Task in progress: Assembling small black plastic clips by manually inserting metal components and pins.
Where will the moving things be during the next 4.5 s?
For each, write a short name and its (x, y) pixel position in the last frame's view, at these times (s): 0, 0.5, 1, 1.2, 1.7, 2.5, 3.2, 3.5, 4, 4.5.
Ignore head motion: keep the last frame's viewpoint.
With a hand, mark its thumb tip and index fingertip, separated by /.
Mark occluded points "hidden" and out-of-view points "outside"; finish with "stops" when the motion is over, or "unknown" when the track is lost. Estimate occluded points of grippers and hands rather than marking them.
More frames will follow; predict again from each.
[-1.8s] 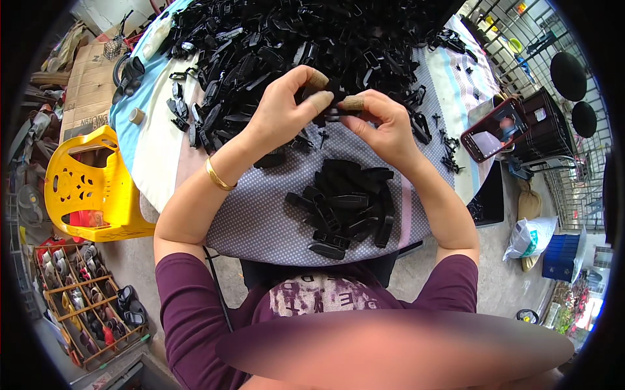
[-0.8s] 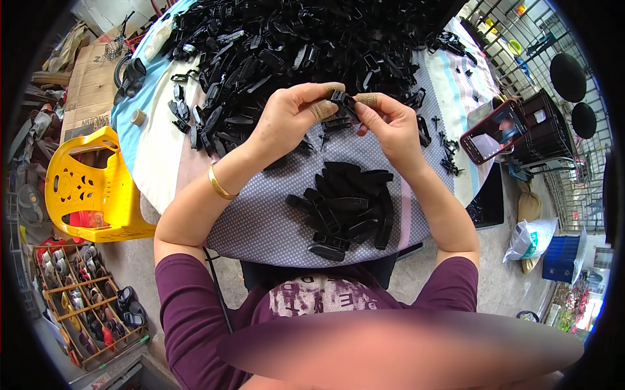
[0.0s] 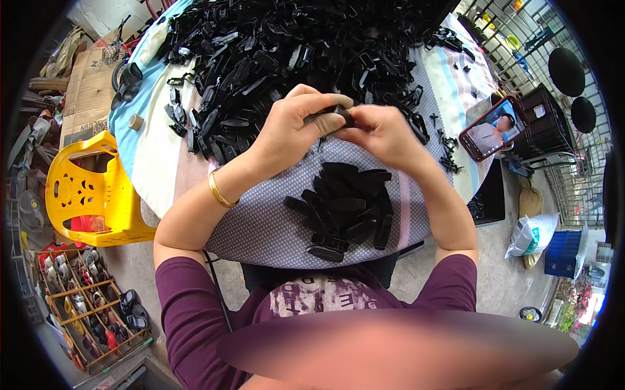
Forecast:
black plastic clip: (334, 115) (340, 129) hidden hidden hidden hidden hidden hidden hidden hidden
black plastic clip: hidden hidden hidden hidden hidden hidden hidden (398, 102) (347, 100) (347, 104)
left hand: (339, 127)/(343, 103) (349, 142)/(348, 116) (339, 118)/(337, 98) (330, 107)/(332, 86) (333, 113)/(334, 86) (338, 122)/(346, 97) (380, 161)/(392, 150) (373, 123)/(387, 118) (342, 109)/(344, 81) (338, 113)/(340, 92)
right hand: (340, 136)/(343, 119) (390, 101)/(393, 82) (358, 110)/(353, 94) (351, 118)/(351, 99) (355, 119)/(351, 100) (342, 136)/(347, 114) (413, 111)/(418, 102) (402, 91)/(405, 88) (353, 122)/(355, 95) (352, 119)/(354, 98)

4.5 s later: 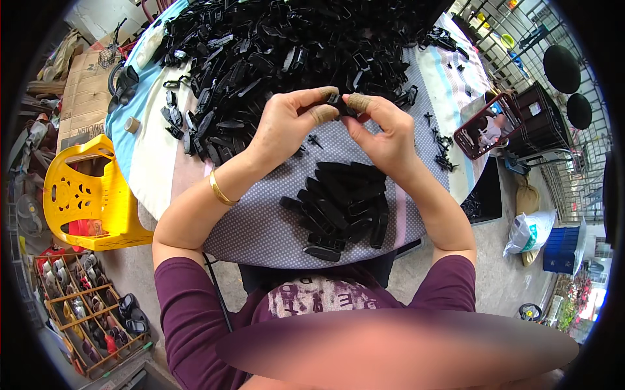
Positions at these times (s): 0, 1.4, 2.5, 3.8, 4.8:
black plastic clip: hidden (374, 97) (323, 110) hidden hidden
left hand: (331, 114)/(333, 93) (342, 213)/(363, 187) (309, 121)/(322, 99) (334, 213)/(363, 173) (307, 128)/(304, 105)
right hand: (345, 119)/(346, 98) (369, 113)/(369, 85) (337, 125)/(337, 106) (363, 143)/(358, 123) (337, 128)/(361, 118)

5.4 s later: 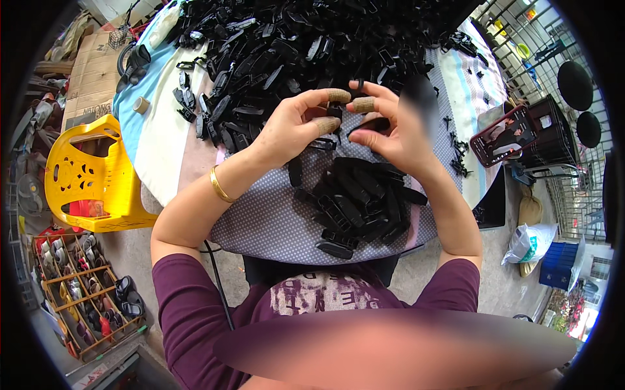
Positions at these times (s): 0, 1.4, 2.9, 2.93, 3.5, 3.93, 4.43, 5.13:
black plastic clip: (335, 110) (350, 121) (343, 111) (342, 110) (358, 111) (360, 177) stops
black plastic clip: hidden hidden hidden hidden hidden (317, 130) (332, 114) (348, 102)
left hand: (335, 126)/(344, 98) (339, 132)/(348, 111) (337, 118)/(341, 95) (335, 117)/(341, 95) (338, 137)/(345, 90) (298, 154)/(311, 138) (328, 124)/(327, 107) (334, 111)/(343, 98)
right hand: (352, 130)/(352, 109) (365, 124)/(353, 99) (355, 119)/(355, 108) (353, 120)/(355, 108) (356, 132)/(354, 113) (366, 189)/(356, 163) (362, 156)/(355, 141) (375, 95)/(365, 80)

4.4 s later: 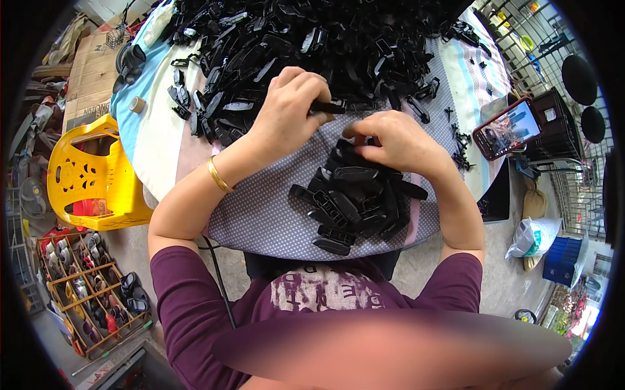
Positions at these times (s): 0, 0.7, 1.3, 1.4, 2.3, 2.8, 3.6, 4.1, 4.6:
black plastic clip: (328, 107) (343, 94) (335, 96) (336, 96) hidden hidden hidden hidden hidden
black plastic clip: hidden hidden hidden hidden (297, 112) (306, 103) (328, 93) (331, 100) (334, 111)
left hand: (324, 117)/(322, 99) (329, 104)/(338, 91) (326, 111)/(332, 84) (328, 109)/(333, 83) (343, 181)/(366, 144) (301, 115)/(305, 93) (317, 107)/(327, 83) (317, 103)/(321, 77) (319, 113)/(327, 89)
right hand: (360, 150)/(352, 134) (372, 86)/(361, 71) (348, 110)/(348, 91) (344, 114)/(345, 93) (368, 113)/(362, 92) (359, 110)/(360, 102) (343, 108)/(341, 80) (332, 113)/(336, 92) (325, 131)/(339, 114)

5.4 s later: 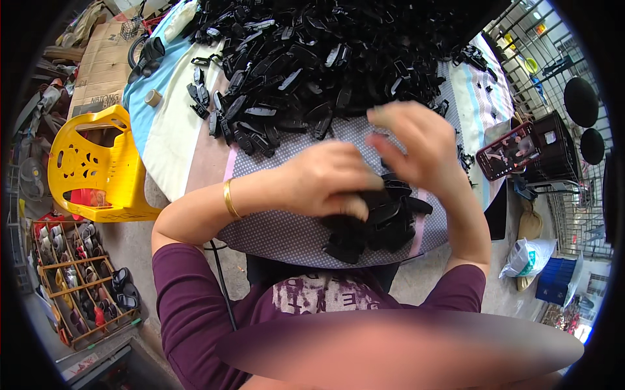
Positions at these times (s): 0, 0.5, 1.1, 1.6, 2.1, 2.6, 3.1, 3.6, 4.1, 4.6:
black plastic clip: (321, 124) (323, 126) (349, 117) (353, 115) (350, 111) (351, 114) (350, 132) hidden hidden hidden
black plastic clip: hidden hidden hidden hidden hidden hidden hidden (321, 121) (346, 115) (345, 120)
left hand: (356, 204)/(370, 175) (319, 118)/(324, 106) (329, 109)/(339, 91) (343, 123)/(350, 101) (343, 118)/(344, 96) (336, 116)/(345, 95) (347, 144)/(360, 110) (336, 135)/(317, 116) (330, 111)/(341, 101) (329, 116)/(343, 106)
right hand: (374, 157)/(379, 134) (398, 122)/(403, 110) (367, 117)/(361, 98) (372, 107)/(364, 112) (361, 112)/(363, 113) (349, 124)/(361, 105) (367, 140)/(370, 118) (403, 121)/(412, 114) (356, 130)/(357, 105) (359, 134)/(358, 110)

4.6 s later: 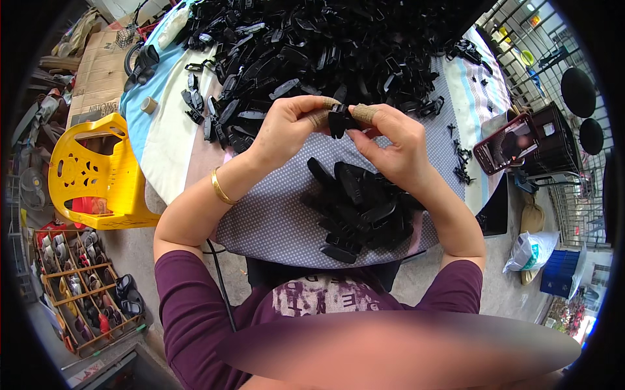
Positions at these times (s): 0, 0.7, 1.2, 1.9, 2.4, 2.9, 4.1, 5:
black plastic clip: hidden hidden hidden (356, 105) (333, 97) (349, 110) (343, 130) hidden
black plastic clip: hidden hidden hidden hidden hidden hidden (402, 104) (417, 106)
left hand: (324, 116)/(337, 105) (335, 124)/(346, 109) (352, 202)/(378, 164) (345, 109)/(347, 94) (341, 106)/(341, 94) (343, 119)/(346, 95) (346, 139)/(357, 116) (408, 120)/(412, 97)
right hand: (354, 133)/(352, 109) (340, 142)/(345, 125) (408, 112)/(402, 94) (371, 116)/(368, 96) (422, 111)/(419, 91) (357, 129)/(357, 109) (418, 118)/(416, 98) (425, 114)/(422, 106)

